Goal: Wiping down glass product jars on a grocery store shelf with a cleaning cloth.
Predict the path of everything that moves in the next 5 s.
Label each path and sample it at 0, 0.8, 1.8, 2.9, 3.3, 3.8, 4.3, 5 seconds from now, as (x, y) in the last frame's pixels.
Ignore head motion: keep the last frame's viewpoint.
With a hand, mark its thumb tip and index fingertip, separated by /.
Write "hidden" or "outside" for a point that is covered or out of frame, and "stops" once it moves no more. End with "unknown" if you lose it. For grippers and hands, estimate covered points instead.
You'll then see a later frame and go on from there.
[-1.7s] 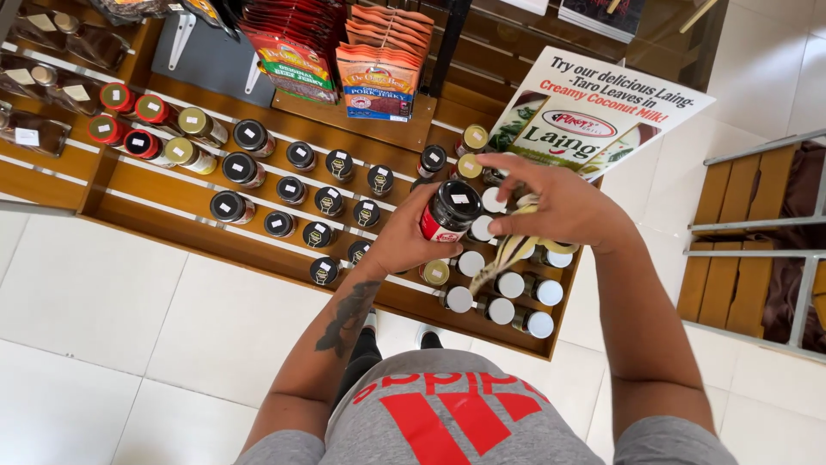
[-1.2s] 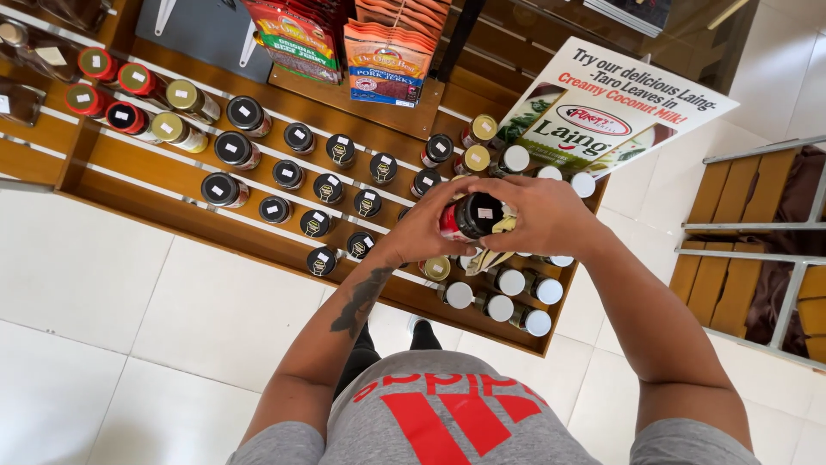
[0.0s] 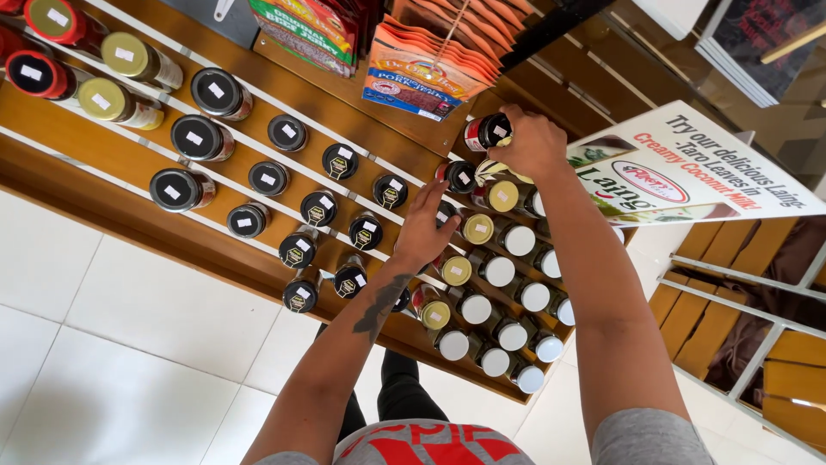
yellow striped cleaning cloth: (493, 168) (492, 170) (470, 226) (538, 433) (538, 389) (479, 410) (457, 404) (482, 357)
red-labelled jar with black lid: (456, 176) (456, 176) (454, 178) (482, 305) (455, 282) (422, 296) (416, 302) (424, 291)
left hand: (457, 220)/(446, 181) (449, 221)/(441, 186) (454, 243)/(443, 212) (493, 389)/(503, 303) (464, 327)/(471, 281) (456, 383)/(446, 314) (463, 389)/(430, 317) (376, 303)/(437, 294)
right hand: (491, 155)/(505, 110) (481, 159)/(491, 115) (447, 204)/(470, 157) (521, 426)/(516, 345) (590, 423)/(596, 391) (458, 448)/(503, 431) (488, 362)/(453, 350) (498, 356)/(484, 331)

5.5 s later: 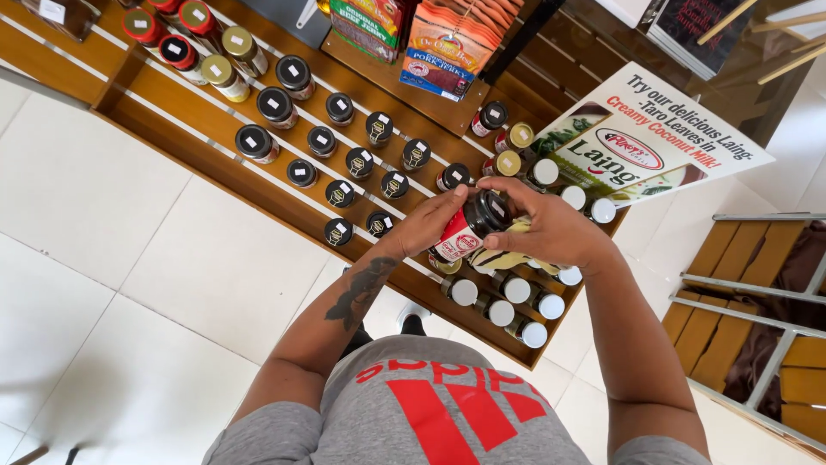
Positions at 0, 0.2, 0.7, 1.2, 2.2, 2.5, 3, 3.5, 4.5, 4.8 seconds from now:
yellow striped cleaning cloth: (501, 256) (493, 264) (520, 201) (495, 161) (480, 164) (481, 163) (452, 175) (483, 214) (464, 190) (427, 241)
red-labelled jar with black lid: (471, 225) (465, 240) (511, 172) (486, 140) (475, 145) stops
left hand: (459, 189)/(479, 194) (461, 201)/(477, 206) (439, 210)/(430, 198) (430, 205)/(422, 190) (434, 199)/(427, 186) (436, 201)/(430, 188) (440, 205)/(434, 191) (454, 187)/(445, 172) (430, 193)/(421, 186) (425, 198)/(418, 193)
right hand: (486, 244)/(482, 185) (474, 256)/(475, 208) (507, 189)/(525, 151) (482, 152)/(496, 117) (471, 156)/(481, 124) (470, 155)/(484, 120) (452, 197)/(453, 182) (489, 205)/(491, 199) (466, 207)/(464, 190) (435, 261)/(423, 244)

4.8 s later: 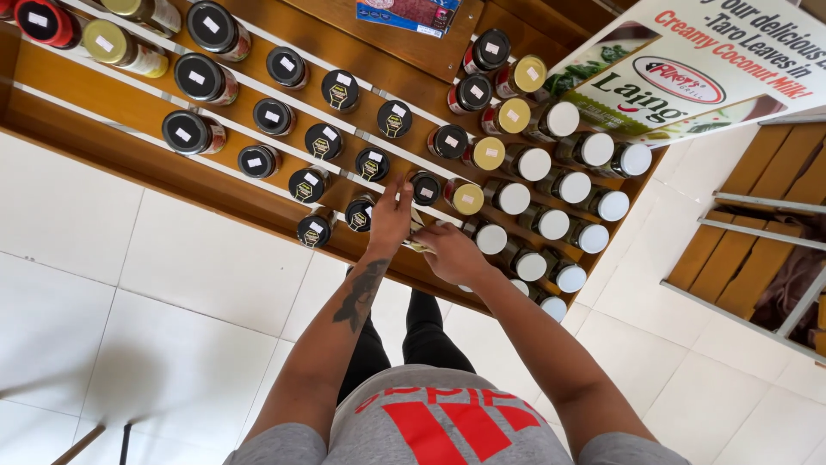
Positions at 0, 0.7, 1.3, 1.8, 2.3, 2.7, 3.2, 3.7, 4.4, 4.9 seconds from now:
yellow striped cleaning cloth: (418, 235) (444, 213) (422, 212) (521, 180) (546, 175) (599, 174) (506, 187) (499, 225) (561, 184) (533, 194)
left hand: (409, 185)/(401, 175) (408, 245)/(407, 209) (400, 184)/(438, 188) (428, 244)/(419, 204) (474, 234)/(471, 197) (469, 222)/(475, 187) (474, 216)/(480, 186) (484, 217)/(481, 203) (475, 258)/(472, 234) (438, 224)/(431, 214)
right hand: (429, 259)/(414, 239) (456, 211)/(453, 191) (413, 239)/(413, 193) (517, 211)/(527, 185) (542, 207)/(551, 181) (593, 191)/(603, 169) (514, 218)/(513, 193) (537, 224)/(532, 219) (551, 213)/(560, 191) (570, 201)/(569, 193)

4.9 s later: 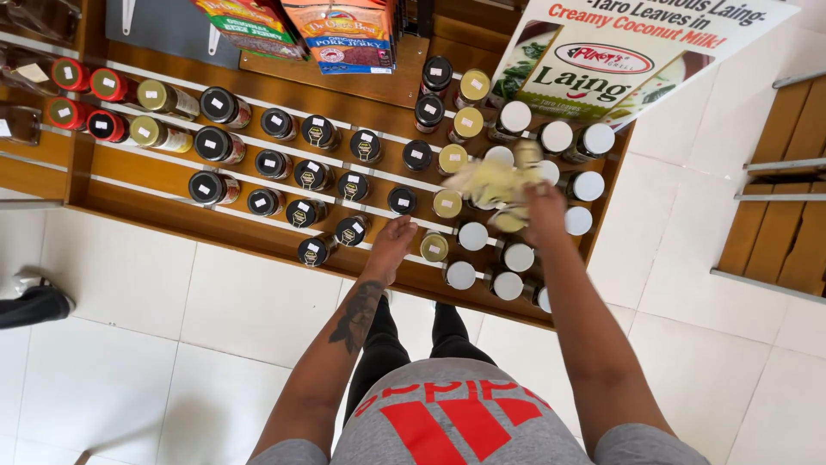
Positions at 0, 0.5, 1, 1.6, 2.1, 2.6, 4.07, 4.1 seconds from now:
yellow striped cleaning cloth: (497, 185) (399, 181) (485, 191) (479, 206) (385, 260) (421, 262) (338, 237) (340, 234)
left hand: (413, 225)/(410, 219) (386, 229)/(387, 223) (391, 215)/(377, 198) (401, 215)/(386, 196) (380, 241)/(373, 225) (377, 245)/(383, 238) (341, 251)/(332, 225) (342, 250)/(334, 224)
right hand: (530, 183)/(532, 178) (407, 213)/(405, 193) (501, 203)/(501, 194) (492, 209)/(491, 200) (387, 264)/(383, 253) (431, 265)/(436, 253) (339, 250)/(340, 225) (340, 253)/(339, 227)

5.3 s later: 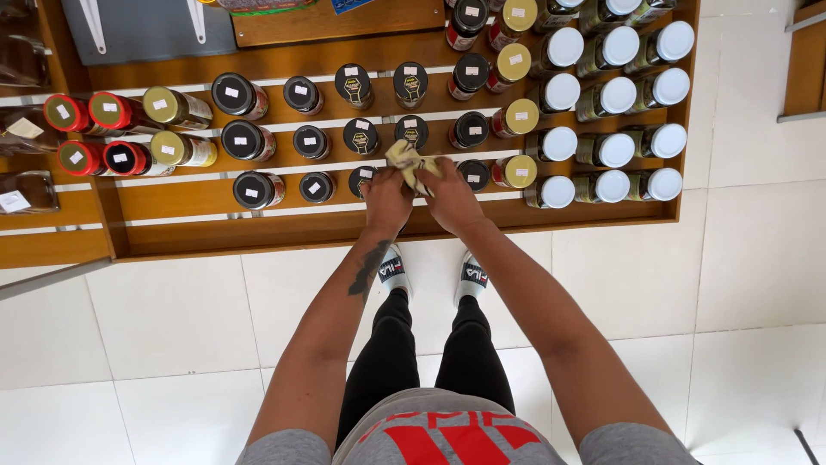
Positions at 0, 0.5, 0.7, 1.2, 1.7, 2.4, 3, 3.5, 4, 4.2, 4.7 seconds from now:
yellow striped cleaning cloth: (410, 164) (405, 128) (406, 128) (405, 128) (441, 104) (411, 75) (395, 56) (358, 120) (347, 79) (349, 79) (361, 35)
left hand: (411, 188)/(408, 177) (400, 178)/(401, 150) (401, 171)/(400, 145) (403, 176)/(399, 148) (397, 176)/(404, 142) (395, 130)/(401, 99) (370, 125)/(347, 87) (367, 152)/(347, 129) (371, 145)/(348, 120) (370, 139)/(340, 108) (346, 115)/(325, 93)
right hand: (428, 190)/(415, 161) (422, 156)/(407, 124) (425, 155)/(405, 123) (422, 153)/(408, 121) (445, 116)/(451, 96) (432, 98)/(409, 67) (411, 85)/(397, 47) (377, 146)/(352, 122) (372, 108)/(348, 78) (378, 105)/(353, 75) (381, 72)/(362, 23)

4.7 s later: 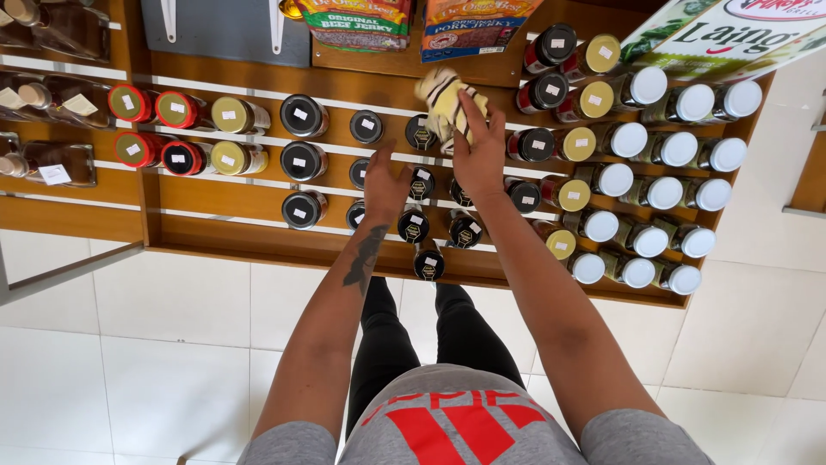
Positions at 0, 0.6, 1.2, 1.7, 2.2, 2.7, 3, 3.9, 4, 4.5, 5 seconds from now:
yellow striped cleaning cloth: (448, 106) (412, 122) (359, 189) (359, 143) (397, 163) (556, 166) (456, 165) (309, 164) (313, 182) (290, 151) (304, 219)
left hand: (409, 166)/(393, 140) (410, 145)/(412, 123) (334, 166)/(354, 169) (317, 174)/(331, 180) (353, 167)/(357, 163) (414, 168)/(405, 154) (424, 166)/(416, 153) (297, 184)/(282, 160) (294, 180)/(278, 157) (279, 177)/(275, 157) (279, 197)/(284, 193)
right hand: (457, 140)/(453, 98) (419, 142)/(417, 98) (375, 208)/(354, 190) (378, 181)/(363, 147) (404, 165)/(404, 142) (558, 168)/(566, 149) (469, 178)/(471, 151) (322, 168)/(309, 142) (320, 193)/(304, 177) (300, 153)/(285, 132) (321, 238)/(295, 224)

